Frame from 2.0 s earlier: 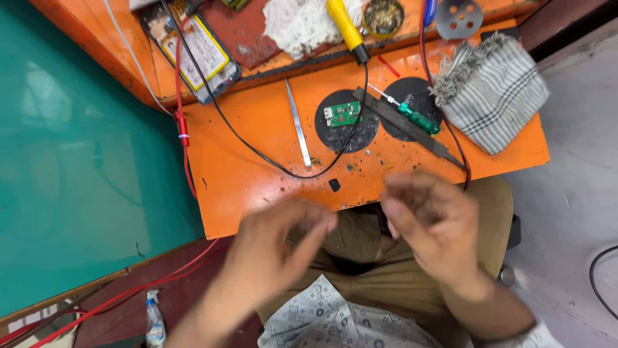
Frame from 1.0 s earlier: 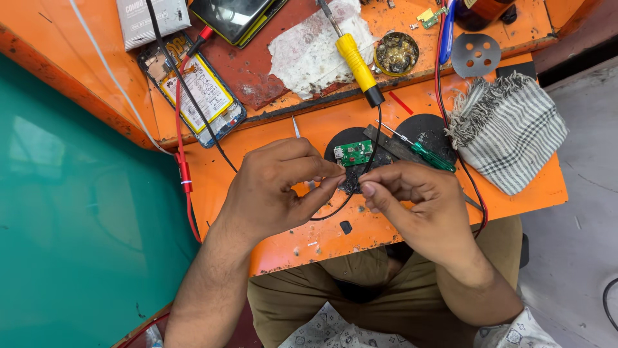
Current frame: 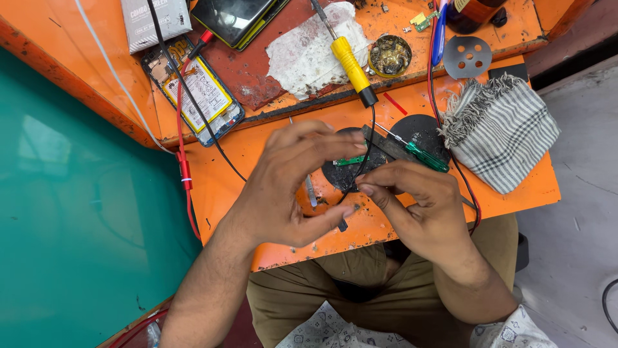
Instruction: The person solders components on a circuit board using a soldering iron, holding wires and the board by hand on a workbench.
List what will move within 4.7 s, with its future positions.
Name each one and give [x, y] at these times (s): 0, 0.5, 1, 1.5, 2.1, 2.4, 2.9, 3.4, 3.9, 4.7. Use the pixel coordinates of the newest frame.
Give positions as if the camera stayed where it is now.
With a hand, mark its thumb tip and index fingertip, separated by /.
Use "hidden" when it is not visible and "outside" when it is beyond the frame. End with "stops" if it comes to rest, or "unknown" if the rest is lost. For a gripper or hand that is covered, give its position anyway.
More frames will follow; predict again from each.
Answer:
yellow soldering iron: [347, 58] [347, 58] [347, 58] [335, 34] [432, 124] [428, 97] [419, 67] [458, 155] [444, 185] [406, 155]
short thin wire: [354, 180] [361, 179] [354, 169] hidden hidden hidden hidden hidden hidden [334, 97]
left hand: [345, 211]/[350, 153] [352, 194]/[355, 179] [344, 177]/[340, 171] [271, 105]/[267, 108] [298, 111]/[290, 113] [309, 121]/[302, 122] [317, 98]/[309, 100] [331, 93]/[324, 95] [333, 98]/[324, 100] [329, 106]/[320, 113]
right hand: [366, 189]/[365, 181] [372, 186]/[370, 178] [406, 159]/[411, 152] [372, 65]/[334, 56] [415, 151]/[458, 150] [415, 92]/[435, 101] [406, 66]/[425, 72] [447, 158]/[471, 153] [444, 194]/[463, 177] [392, 157]/[405, 141]

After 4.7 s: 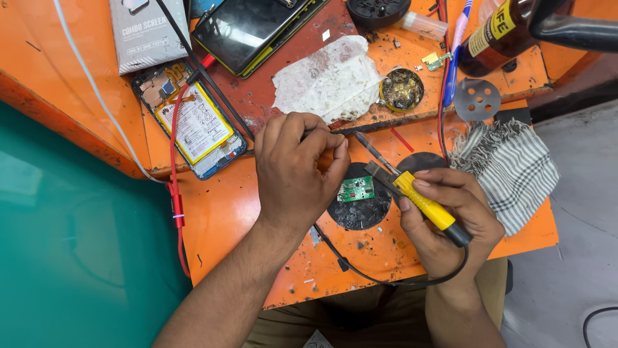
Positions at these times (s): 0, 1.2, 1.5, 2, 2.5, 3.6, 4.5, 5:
yellow soldering iron: [414, 193] [404, 194] [405, 193] [406, 193] [404, 194] [402, 199] [471, 220] [456, 217]
short thin wire: [349, 135] [347, 136] [347, 136] [346, 136] [345, 136] [345, 138] [392, 203] [408, 218]
left hand: [343, 143]/[333, 150] [342, 144]/[333, 149] [341, 145]/[333, 148] [339, 144]/[331, 148] [339, 145]/[331, 149] [338, 147]/[329, 150] [379, 205]/[375, 196] [395, 221]/[385, 218]
right hand: [404, 199]/[419, 186] [394, 199]/[403, 191] [393, 197]/[405, 190] [397, 198]/[411, 189] [393, 197]/[408, 194] [391, 202]/[406, 194] [466, 266]/[484, 220] [418, 223]/[459, 218]

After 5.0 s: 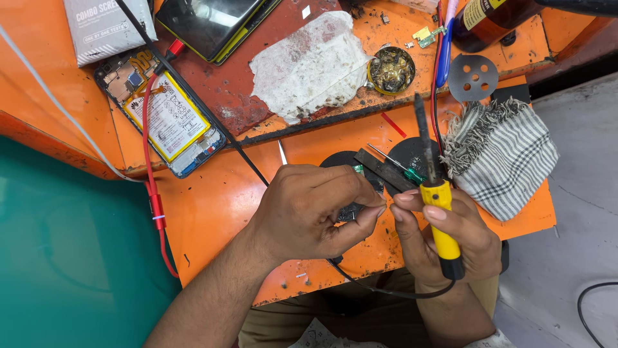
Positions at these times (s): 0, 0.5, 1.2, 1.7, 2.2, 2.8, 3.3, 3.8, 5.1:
yellow soldering iron: [438, 203] [450, 191] [379, 175] [414, 172] [451, 199] [431, 199] [424, 196] [428, 233] [410, 250]
small green circuit board: [358, 170] [358, 170] [343, 190] [353, 192] [350, 199] stops
short thin wire: [389, 204] [385, 203] hidden hidden hidden [376, 213] [365, 210] [340, 191] [334, 192]
left hand: [376, 208]/[364, 206] [371, 208]/[363, 203] [320, 154]/[307, 154] [343, 184]/[333, 183] [358, 204]/[346, 201] [366, 222]/[360, 219] [353, 212]/[349, 207] [334, 197]/[323, 194] [327, 201]/[319, 204]
right hand: [401, 208]/[441, 203] [415, 199]/[449, 194] [347, 204]/[359, 179] [359, 199]/[382, 177] [390, 213]/[430, 209] [388, 215]/[416, 212] [382, 211]/[404, 206] [411, 255]/[429, 221] [393, 248]/[414, 233]

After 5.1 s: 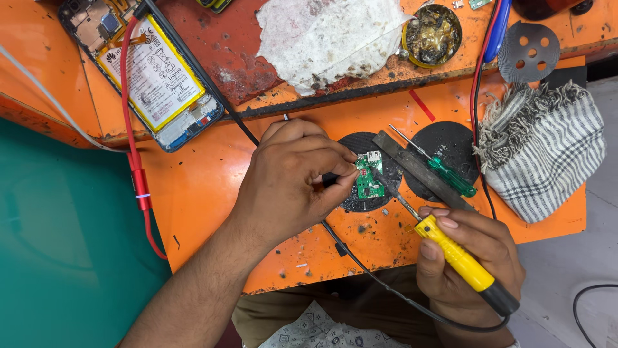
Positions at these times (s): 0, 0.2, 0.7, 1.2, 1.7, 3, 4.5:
yellow soldering iron: [442, 242] [439, 239] [430, 239] [426, 237] [424, 239] [428, 248] [433, 245]
right hand: [423, 238]/[450, 222] [418, 230]/[450, 226] [411, 229]/[443, 223] [406, 227]/[436, 220] [404, 230]/[433, 221] [409, 237]/[435, 229] [408, 252]/[443, 232]

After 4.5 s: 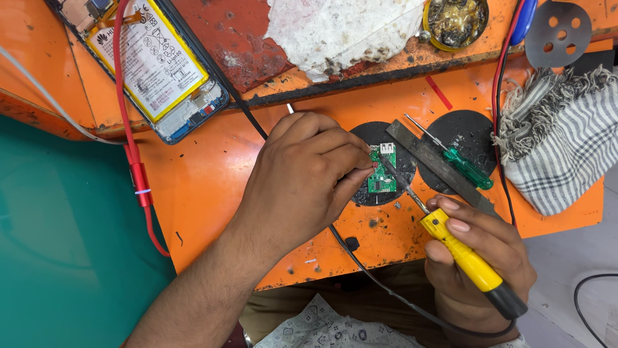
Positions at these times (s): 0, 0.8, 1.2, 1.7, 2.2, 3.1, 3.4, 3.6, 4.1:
yellow soldering iron: [450, 239] [434, 236] [439, 241] [434, 237] [441, 242] [439, 241] [436, 237] stops
right hand: [424, 246]/[461, 225] [409, 231]/[441, 218] [418, 236]/[447, 222] [412, 233]/[442, 222] [423, 236]/[452, 225] [421, 232]/[451, 224] [414, 232]/[445, 223] stops

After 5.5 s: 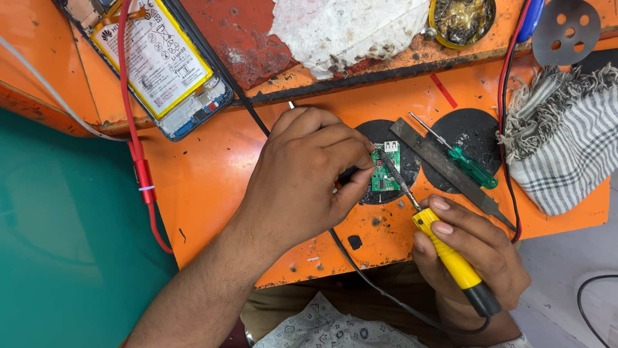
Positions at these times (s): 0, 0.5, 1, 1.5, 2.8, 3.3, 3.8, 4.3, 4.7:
yellow soldering iron: [437, 236] [436, 235] [465, 237] [510, 165] [481, 246] [486, 254] [487, 250] [434, 248] [427, 247]
left hand: [365, 170]/[357, 172] [365, 171]/[357, 173] [367, 174]/[357, 175] [375, 197]/[368, 190] [359, 182]/[352, 175] [365, 183]/[355, 178] [360, 184]/[353, 177] [351, 173]/[338, 168] [349, 174]/[340, 166]
right hand: [417, 227]/[445, 222] [414, 227]/[444, 222] [443, 235]/[472, 224] [484, 163]/[530, 167] [466, 248]/[507, 238] [460, 246]/[502, 239] [481, 251]/[526, 244] [417, 252]/[453, 240] [408, 251]/[450, 241]

